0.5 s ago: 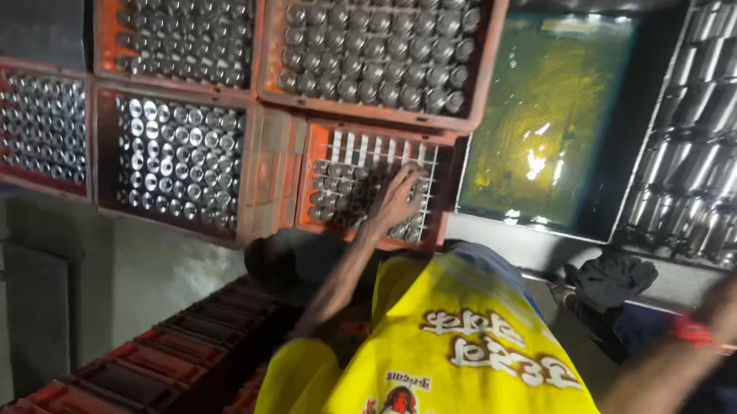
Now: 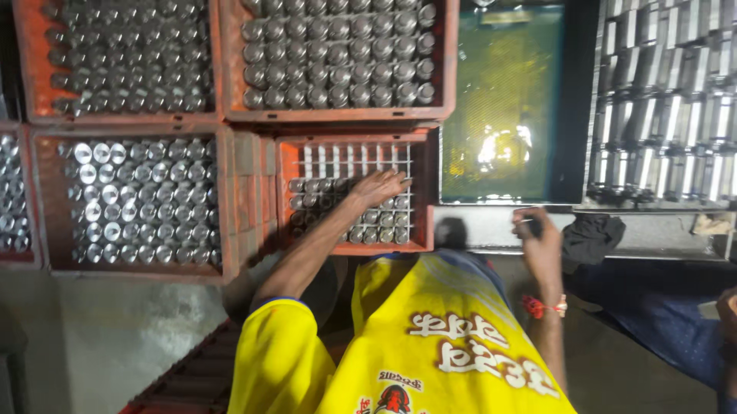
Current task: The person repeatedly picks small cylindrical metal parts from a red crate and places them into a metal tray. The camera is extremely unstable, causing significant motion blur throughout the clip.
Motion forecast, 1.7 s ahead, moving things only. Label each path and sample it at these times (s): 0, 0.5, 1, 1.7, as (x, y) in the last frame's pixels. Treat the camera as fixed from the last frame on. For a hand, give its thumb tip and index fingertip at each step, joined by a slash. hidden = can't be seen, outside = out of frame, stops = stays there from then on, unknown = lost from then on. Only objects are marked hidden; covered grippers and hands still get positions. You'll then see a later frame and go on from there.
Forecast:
bunch of shiny metal cylinders: (530, 227) (516, 163) (521, 160) (672, 132)
left hand: (395, 187)/(418, 177) (468, 140)/(464, 113) (362, 44)/(345, 27) (331, 62)/(328, 49)
right hand: (514, 219)/(516, 213) (507, 189)/(529, 157) (526, 147)/(537, 142) (666, 131)/(645, 140)

